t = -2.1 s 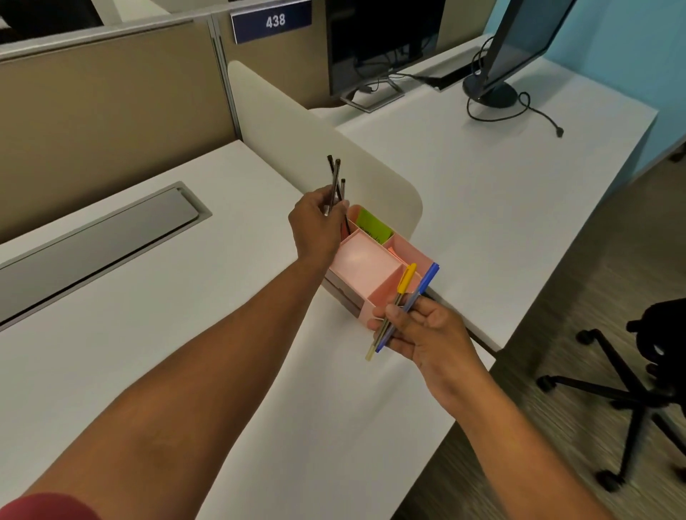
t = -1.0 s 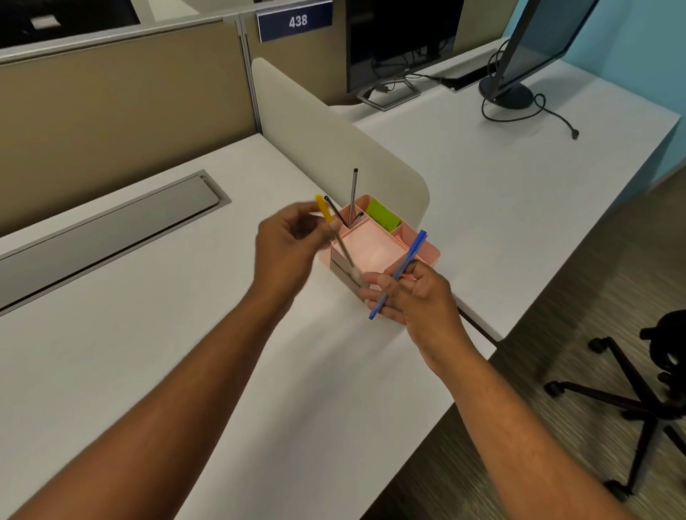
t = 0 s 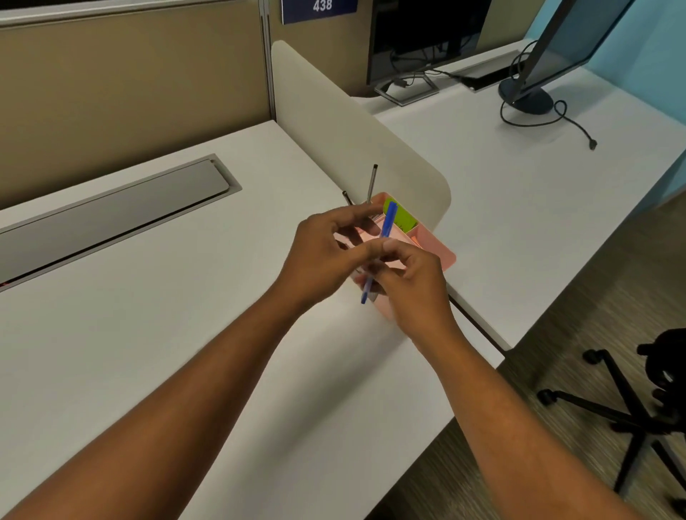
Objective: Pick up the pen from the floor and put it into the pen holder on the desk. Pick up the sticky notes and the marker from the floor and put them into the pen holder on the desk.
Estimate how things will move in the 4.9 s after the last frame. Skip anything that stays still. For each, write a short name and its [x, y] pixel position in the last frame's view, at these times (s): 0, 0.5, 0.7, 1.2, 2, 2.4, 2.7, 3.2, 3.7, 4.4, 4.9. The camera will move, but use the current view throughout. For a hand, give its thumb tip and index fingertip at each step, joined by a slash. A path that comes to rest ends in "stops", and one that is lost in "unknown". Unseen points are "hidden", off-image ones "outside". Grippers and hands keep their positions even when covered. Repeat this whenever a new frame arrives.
blue pen: [378, 252] [335, 211] [339, 214] [339, 224] stops
left hand: [388, 234]/[383, 209] [338, 206]/[317, 184] [340, 208]/[323, 189] [342, 226]/[334, 208] [465, 411]/[464, 258] unknown
right hand: [365, 254]/[363, 248] [380, 266]/[384, 256] [376, 277]/[379, 268] [376, 283]/[380, 271] [434, 361]/[565, 277] unknown

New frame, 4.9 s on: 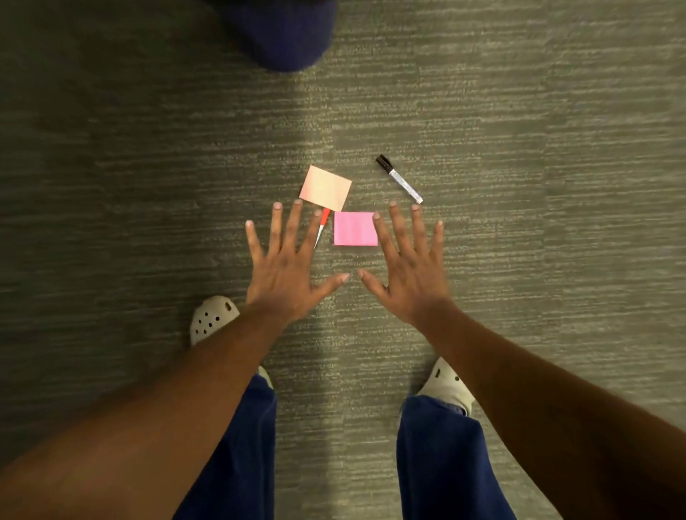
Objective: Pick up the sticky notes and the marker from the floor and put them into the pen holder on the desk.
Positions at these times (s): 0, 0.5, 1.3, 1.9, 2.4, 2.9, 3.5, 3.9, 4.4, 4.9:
red-capped marker: [320, 227] [321, 225] [335, 207] [306, 222] [287, 225] [286, 222] [174, 145] hidden hidden hidden
black-capped marker: [400, 179] [400, 179] [386, 182] [314, 221] [295, 224] [296, 221] [210, 146] hidden hidden hidden
pink sticky notes: [355, 228] [355, 228] [355, 228] [348, 227] [327, 207] [321, 192] [214, 50] hidden hidden hidden
orange sticky notes: [325, 188] [325, 188] [325, 188] [325, 188] [325, 188] [316, 189] [216, 61] hidden hidden hidden
left hand: [346, 271]/[314, 210] [315, 247]/[310, 231] [343, 210]/[343, 209] [317, 227]/[315, 216] [295, 226]/[297, 220] [299, 225]/[294, 216] [204, 135]/[207, 112] unknown
right hand: [361, 268]/[382, 215] [409, 222]/[417, 200] [388, 207]/[393, 202] [347, 234]/[352, 216] [336, 213]/[342, 201] [332, 199]/[341, 178] [255, 118]/[241, 98] unknown

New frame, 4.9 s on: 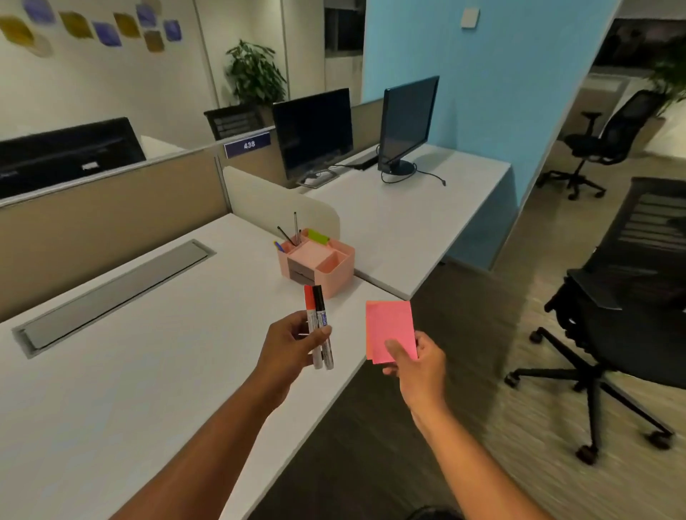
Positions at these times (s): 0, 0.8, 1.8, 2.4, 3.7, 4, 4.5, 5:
red-capped marker: [313, 326] [319, 232] [320, 247] hidden [326, 236] stops
black-capped marker: [324, 326] [327, 239] [329, 251] stops
pink sticky notes: [392, 331] [377, 268] [365, 252] [348, 247] [307, 227] [308, 233] [328, 230] [340, 224]
orange sticky notes: [383, 330] [370, 271] [359, 256] [346, 251] [339, 229] [333, 241] [330, 237] [326, 232]
left hand: [329, 321]/[325, 315] [329, 243]/[327, 244] [327, 253]/[318, 256] [342, 236]/[334, 234] [300, 224]/[295, 215] [303, 230]/[298, 219] [325, 224]/[315, 214] [311, 231]/[304, 221]
right hand: [389, 338]/[395, 335] [375, 275]/[381, 271] [363, 257]/[370, 256] [349, 252]/[353, 249] [347, 227]/[348, 216] [333, 235]/[339, 245] [330, 221]/[324, 212] [345, 216]/[346, 211]

